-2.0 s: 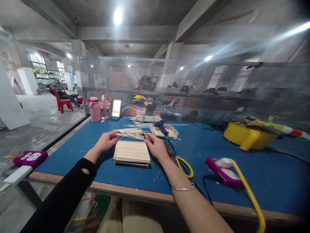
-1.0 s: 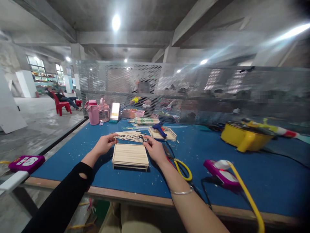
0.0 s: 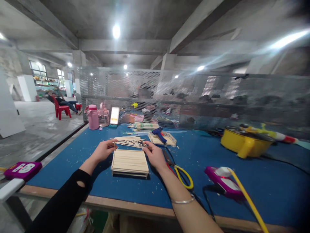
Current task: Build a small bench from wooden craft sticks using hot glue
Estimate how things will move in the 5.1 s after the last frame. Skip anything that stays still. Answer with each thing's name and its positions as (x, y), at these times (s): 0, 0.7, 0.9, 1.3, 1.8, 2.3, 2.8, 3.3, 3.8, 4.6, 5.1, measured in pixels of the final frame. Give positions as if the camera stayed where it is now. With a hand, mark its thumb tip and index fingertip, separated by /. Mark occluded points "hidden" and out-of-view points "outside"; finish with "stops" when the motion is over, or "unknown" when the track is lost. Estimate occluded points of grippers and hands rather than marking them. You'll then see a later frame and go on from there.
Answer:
short wooden stick piece: (115, 146) (115, 145) (115, 146) (115, 145) (115, 145) (114, 145) (115, 145) (115, 146) (115, 145) (115, 145) (124, 141)
left hand: (117, 147)/(119, 141) (117, 148)/(119, 141) (116, 148)/(119, 141) (116, 149)/(119, 141) (112, 149)/(118, 141) (117, 147)/(118, 141) (116, 147)/(118, 142) (111, 148)/(119, 142) (117, 147)/(119, 141) (118, 147)/(118, 139) (126, 138)/(124, 132)
right hand: (145, 147)/(142, 143) (144, 147)/(142, 143) (144, 147)/(142, 143) (144, 148)/(141, 143) (144, 148)/(142, 143) (144, 148)/(141, 143) (144, 148)/(141, 143) (144, 148)/(141, 143) (144, 149)/(142, 139) (144, 149)/(142, 140) (143, 144)/(143, 137)

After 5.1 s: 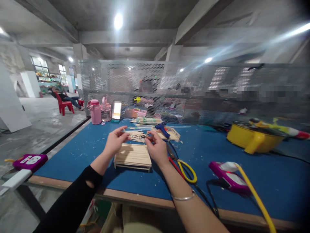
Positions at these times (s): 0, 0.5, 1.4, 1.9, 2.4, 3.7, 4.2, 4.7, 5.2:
red and yellow handled scissors: (177, 161) (177, 161) (177, 161) (177, 162) (176, 157) (165, 155) (168, 153) (166, 155) (164, 155)
short wooden stick piece: (127, 135) (137, 138) hidden hidden hidden hidden hidden hidden hidden
short wooden stick piece: (146, 137) (140, 140) hidden hidden hidden hidden hidden hidden hidden
left hand: (128, 132)/(127, 126) (140, 138)/(140, 142) (142, 142)/(141, 147) (142, 139)/(139, 142) (142, 140)/(139, 143) (145, 147)/(144, 149) (145, 148)/(145, 149) (145, 150)/(146, 149) (145, 151)/(146, 148)
right hand: (146, 138)/(147, 131) (139, 142)/(137, 135) (136, 150)/(134, 139) (165, 149)/(166, 150) (176, 160)/(177, 153) (164, 154)/(157, 149) (168, 153)/(158, 145) (167, 155)/(157, 148) (165, 157)/(157, 150)

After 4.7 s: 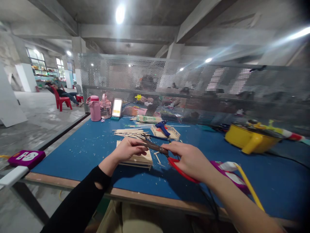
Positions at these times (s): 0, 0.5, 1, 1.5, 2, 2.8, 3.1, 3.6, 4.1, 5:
red and yellow handled scissors: (168, 155) (166, 155) (163, 155) (168, 151) (168, 149) (167, 152) (166, 153) (165, 152) (165, 152) (153, 143)
left hand: (148, 149)/(149, 148) (148, 151)/(148, 148) (148, 151)/(150, 148) (148, 147)/(146, 146) (147, 146)/(146, 147) (147, 145)/(147, 146) (147, 146)/(147, 147) (147, 147)/(148, 147) (148, 149)/(147, 149) (142, 137)/(140, 138)
right hand: (170, 155)/(159, 148) (168, 156)/(159, 149) (164, 155)/(156, 148) (167, 151)/(159, 145) (169, 150)/(159, 147) (167, 153)/(158, 147) (167, 153)/(158, 148) (166, 152)/(157, 145) (166, 153)/(156, 151) (141, 141)/(144, 134)

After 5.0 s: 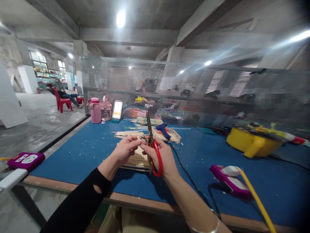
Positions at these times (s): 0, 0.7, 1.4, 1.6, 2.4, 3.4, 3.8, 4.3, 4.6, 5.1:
red and yellow handled scissors: (153, 146) (155, 146) (156, 146) (155, 147) (158, 144) (159, 142) (156, 141) (154, 141) stops
left hand: (142, 140)/(140, 141) (139, 136)/(142, 141) (141, 137)/(144, 143) (145, 144)/(144, 145) (141, 137)/(140, 139) (140, 136)/(142, 141) (143, 139)/(142, 144) (141, 139)/(136, 151) stops
right hand: (141, 144)/(144, 137) (141, 146)/(149, 137) (142, 146)/(150, 139) (144, 149)/(150, 138) (145, 142)/(152, 133) (145, 143)/(153, 136) (143, 145)/(150, 134) stops

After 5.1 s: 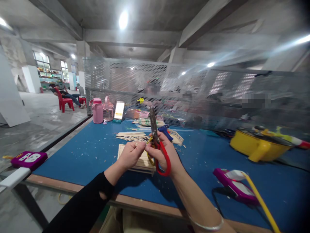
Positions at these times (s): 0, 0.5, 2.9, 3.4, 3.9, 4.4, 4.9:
red and yellow handled scissors: (156, 143) (156, 143) hidden hidden (149, 168) (150, 169) (165, 155)
left hand: (145, 142)/(139, 154) (144, 140)/(139, 153) (141, 138)/(138, 152) (141, 139)/(139, 152) (141, 137)/(139, 150) (141, 138)/(139, 151) (147, 141)/(141, 156)

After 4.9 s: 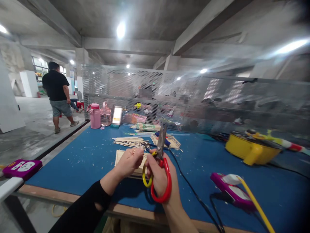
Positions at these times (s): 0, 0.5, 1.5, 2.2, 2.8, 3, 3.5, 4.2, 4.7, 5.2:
red and yellow handled scissors: (159, 162) (165, 160) (175, 167) (181, 171) stops
left hand: (143, 147)/(138, 162) (144, 149)/(145, 158) (123, 136)/(123, 141) (139, 145)/(138, 150) (142, 141)/(143, 143) (141, 142)/(141, 146) (122, 139)/(121, 143) (119, 145)/(120, 146) (120, 149)/(120, 147) (121, 149)/(121, 147)
right hand: (147, 154)/(149, 153) (151, 153)/(155, 149) (176, 169)/(176, 169) (137, 148)/(133, 145) (141, 142)/(137, 139) (142, 144)/(137, 142) (149, 147)/(149, 147) (147, 149)/(146, 151) stops

